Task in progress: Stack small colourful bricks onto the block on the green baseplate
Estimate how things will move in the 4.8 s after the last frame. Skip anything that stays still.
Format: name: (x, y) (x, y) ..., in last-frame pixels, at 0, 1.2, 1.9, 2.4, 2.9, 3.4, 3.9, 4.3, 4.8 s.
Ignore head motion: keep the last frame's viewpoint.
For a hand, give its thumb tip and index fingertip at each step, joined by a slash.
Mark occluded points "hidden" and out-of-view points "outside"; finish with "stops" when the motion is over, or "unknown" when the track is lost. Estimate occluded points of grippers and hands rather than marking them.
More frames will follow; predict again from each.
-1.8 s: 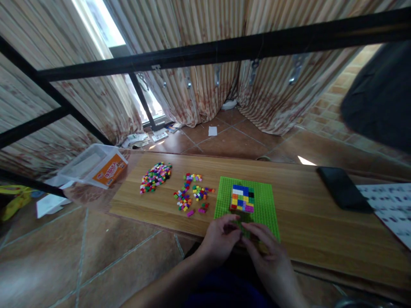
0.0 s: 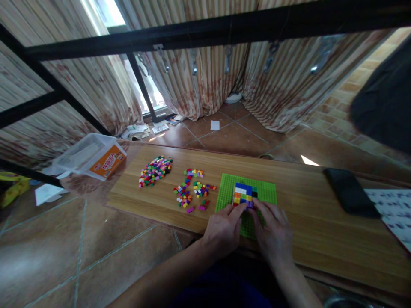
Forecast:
left hand: (240, 220)/(246, 205) (245, 220)/(250, 204) (221, 233)/(229, 216) (198, 234)/(206, 221) (189, 221)/(195, 211) (178, 206)/(181, 196) (180, 206)/(182, 197) (180, 205)/(182, 196) (183, 204)/(186, 195)
right hand: (252, 211)/(252, 200) (255, 217)/(253, 208) (255, 235)/(252, 226) (243, 216)/(251, 197) (230, 216)/(233, 199) (200, 193)/(199, 188) (196, 189)/(195, 190) (194, 189)/(193, 193) (225, 223)/(220, 218)

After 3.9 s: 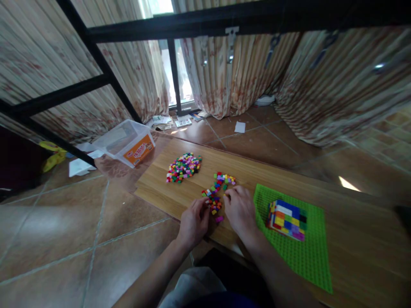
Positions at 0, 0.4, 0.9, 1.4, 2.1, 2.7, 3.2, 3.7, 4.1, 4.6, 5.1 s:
small yellow brick: hidden hidden (260, 240) (302, 230) hidden hidden hidden (303, 231) stops
left hand: (208, 210)/(211, 201) (209, 209)/(212, 200) (213, 210)/(217, 200) (268, 242)/(280, 230) (291, 249)/(299, 229) (294, 242)/(296, 227) (291, 248)/(297, 226) (226, 217)/(229, 206) (211, 198)/(215, 196) (209, 204)/(214, 201) (211, 207)/(214, 206)
right hand: (227, 195)/(225, 196) (226, 195)/(224, 199) (269, 247)/(260, 238) (309, 236)/(300, 231) (307, 229)/(304, 225) (308, 228)/(303, 225) (310, 230)/(302, 226) (323, 258)/(315, 253) (313, 257)/(306, 253) (309, 257)/(303, 253) (307, 257)/(302, 254)

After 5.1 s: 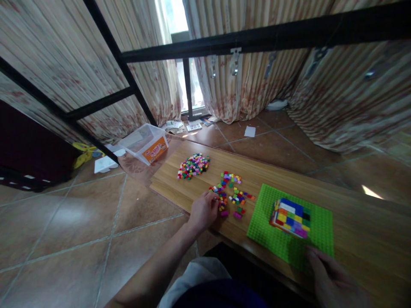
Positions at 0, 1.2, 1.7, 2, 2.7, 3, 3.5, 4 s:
small yellow brick: hidden hidden hidden hidden hidden (265, 219) (304, 251) (306, 232)
left hand: (217, 202)/(220, 201) (218, 188)/(221, 189) (221, 188)/(224, 190) (224, 180)/(228, 178) (230, 181)/(231, 180) (265, 222)/(268, 223) (301, 250)/(303, 254) (286, 239)/(295, 232)
right hand: (310, 254)/(307, 253) (308, 252)/(302, 248) (307, 254)/(303, 251) (306, 254)/(303, 251) (306, 252)/(302, 249) (294, 253)/(289, 242) (305, 259)/(297, 248) (311, 237)/(304, 228)

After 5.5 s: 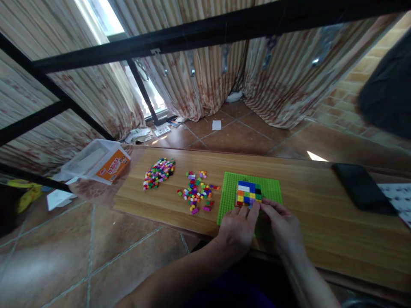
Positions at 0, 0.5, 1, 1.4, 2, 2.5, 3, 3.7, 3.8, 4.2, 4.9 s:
magenta brick: (207, 209) (207, 209) (207, 209) (205, 210) (258, 215) (255, 207) stops
magenta brick: (195, 211) (195, 211) (195, 211) (195, 212) (198, 211) (201, 210) (204, 210) stops
left hand: (253, 220)/(256, 202) (254, 222)/(257, 204) (195, 222)/(199, 214) (193, 216)/(197, 213) (197, 212)/(198, 214) (202, 211)/(204, 210) (248, 225)/(252, 210) (248, 222)/(254, 205) stops
right hand: (258, 203)/(261, 201) (261, 207)/(265, 204) (219, 223)/(218, 219) (205, 212)/(204, 212) (259, 222)/(257, 216) (260, 211)/(257, 206) (267, 211)/(266, 207) (259, 204)/(260, 201) (259, 204)/(261, 201) (267, 207)/(261, 206) (261, 211)/(257, 205)

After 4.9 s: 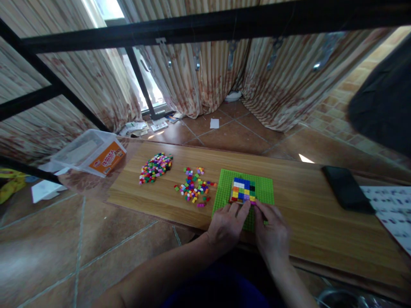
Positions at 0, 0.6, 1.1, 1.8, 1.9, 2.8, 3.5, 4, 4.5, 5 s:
magenta brick: (253, 203) (251, 203) (239, 214) (234, 209) (234, 209) (239, 213) (245, 210) (250, 203) stops
left hand: (243, 217)/(248, 201) (244, 217)/(250, 203) (241, 215)/(244, 216) (235, 209)/(239, 208) (235, 209)/(239, 207) (240, 212)/(244, 212) (245, 213)/(251, 203) (241, 214)/(247, 203) (242, 215)/(247, 202) (239, 214)/(243, 200)
right hand: (256, 207)/(252, 202) (256, 205)/(253, 204) (255, 213)/(250, 212) (252, 210)/(248, 199) (252, 210)/(248, 199) (253, 210)/(248, 201) (251, 217)/(247, 211) (254, 207)/(251, 204) (253, 202)/(254, 200) (251, 201)/(254, 198)

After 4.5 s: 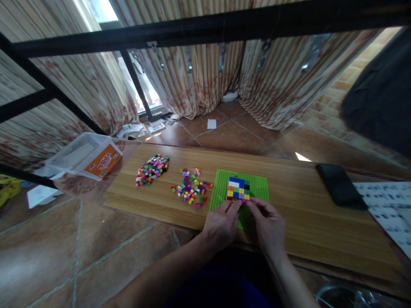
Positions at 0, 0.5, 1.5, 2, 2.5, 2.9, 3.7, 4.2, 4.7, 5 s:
magenta brick: (198, 205) (198, 205) (198, 205) (198, 205) (211, 207) (223, 209) (235, 199) stops
left hand: (238, 214)/(243, 202) (235, 214)/(239, 199) (215, 216)/(219, 204) (188, 214)/(192, 210) (190, 216)/(194, 208) (203, 219)/(207, 209) (229, 218)/(234, 199) (229, 216)/(236, 199) (227, 214)/(235, 199) (227, 212)/(236, 199)
right hand: (248, 202)/(250, 200) (247, 200)/(250, 198) (259, 210)/(261, 207) (212, 223)/(210, 220) (197, 210)/(196, 213) (223, 214)/(219, 210) (238, 204)/(235, 199) (246, 202)/(247, 196) (241, 195)/(246, 192) (241, 196)/(245, 192)

